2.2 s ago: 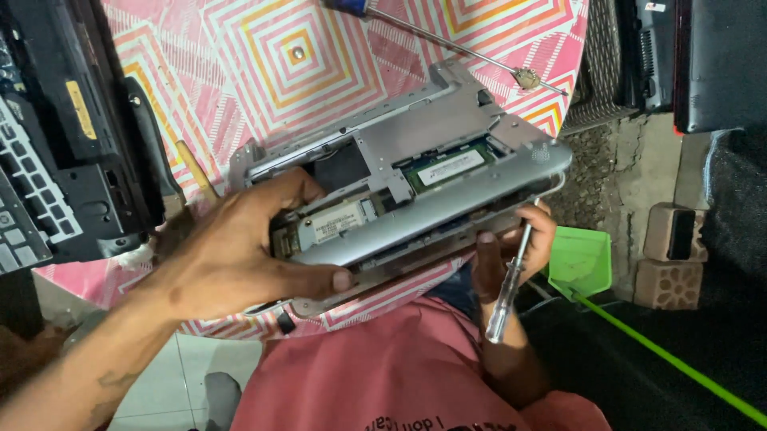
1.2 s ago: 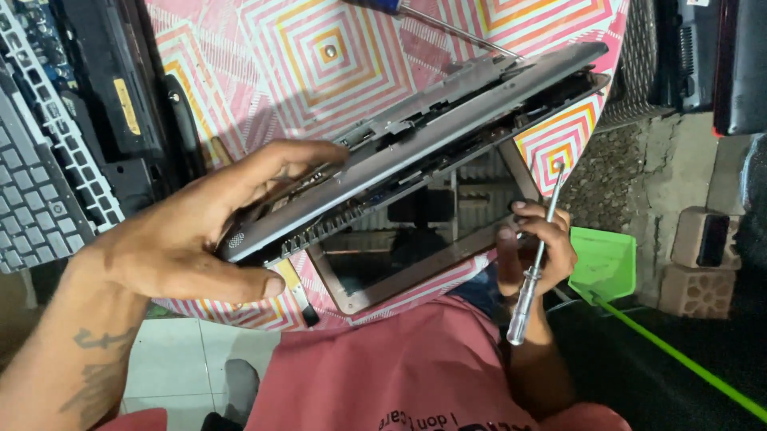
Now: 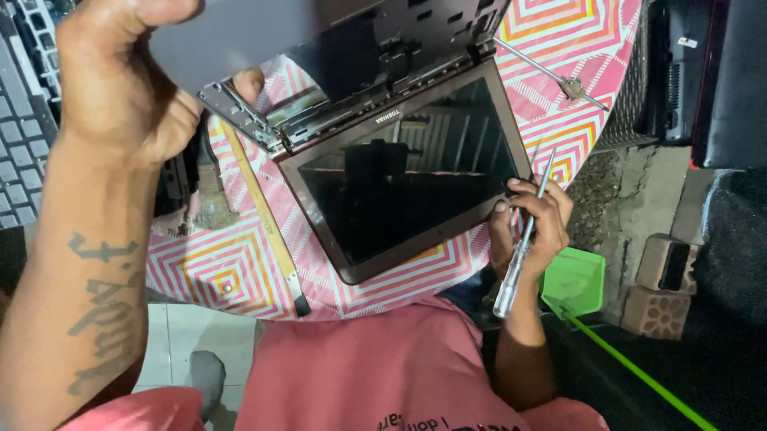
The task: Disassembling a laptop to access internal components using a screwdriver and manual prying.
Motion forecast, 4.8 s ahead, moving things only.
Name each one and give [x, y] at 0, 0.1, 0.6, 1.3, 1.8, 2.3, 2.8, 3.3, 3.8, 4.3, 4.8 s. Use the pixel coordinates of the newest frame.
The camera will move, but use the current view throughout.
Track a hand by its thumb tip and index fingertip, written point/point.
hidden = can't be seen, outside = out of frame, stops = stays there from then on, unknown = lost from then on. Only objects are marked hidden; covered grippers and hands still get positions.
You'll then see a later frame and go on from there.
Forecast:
small silver and brown Toshiba laptop: [378, 120] [374, 122] [376, 125] [370, 144] [379, 147] [391, 141] [375, 132] [381, 133] stops
clear-handled screwdriver: [524, 239] [523, 241] [534, 236] [459, 266] [372, 233] [373, 229] [370, 223] [353, 221] [347, 235] stops
left hand: [169, 7]/[213, 3] outside [196, 39]/[222, 18] [266, 191]/[236, 151] [273, 180]/[244, 151] [271, 181]/[250, 151] [269, 179]/[244, 150] [283, 181]/[246, 152] stops
right hand: [503, 210]/[513, 204] [502, 209]/[511, 204] [510, 200]/[521, 195] [419, 227]/[402, 210] [327, 213]/[315, 192] [330, 209]/[320, 191] [327, 205]/[313, 185] [303, 196]/[289, 178] [314, 251]/[315, 211] [336, 257]/[323, 222] [338, 255]/[323, 222]

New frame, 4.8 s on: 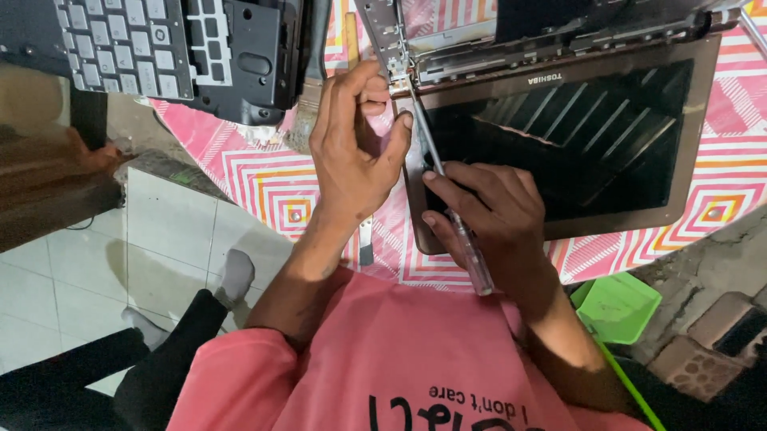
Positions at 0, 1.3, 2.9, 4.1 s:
small silver and brown Toshiba laptop: [548, 96] [545, 97] [536, 81] [595, 92]
clear-handled screwdriver: [449, 201] [452, 197] [454, 206] [514, 236]
left hand: [402, 117]/[378, 63] [399, 115]/[381, 71] outside outside
right hand: [428, 216]/[428, 176] [430, 214]/[432, 176] [453, 222]/[450, 180] [486, 264]/[505, 222]

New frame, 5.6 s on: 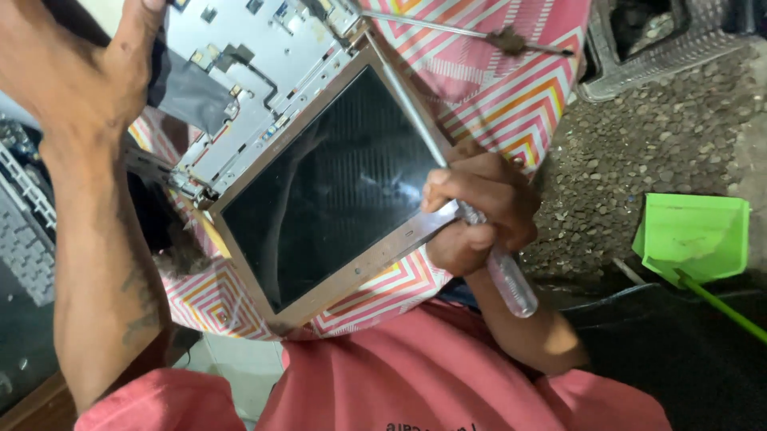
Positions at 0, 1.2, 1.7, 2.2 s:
small silver and brown Toshiba laptop: [294, 134] [177, 160] [64, 201] [217, 238]
clear-handled screwdriver: [455, 186] [593, 293] hidden outside
left hand: outside [30, 73]/outside [116, 238]/[117, 211] [175, 250]/[189, 223]
right hand: [480, 238]/[438, 188] [703, 307]/[604, 126] unknown

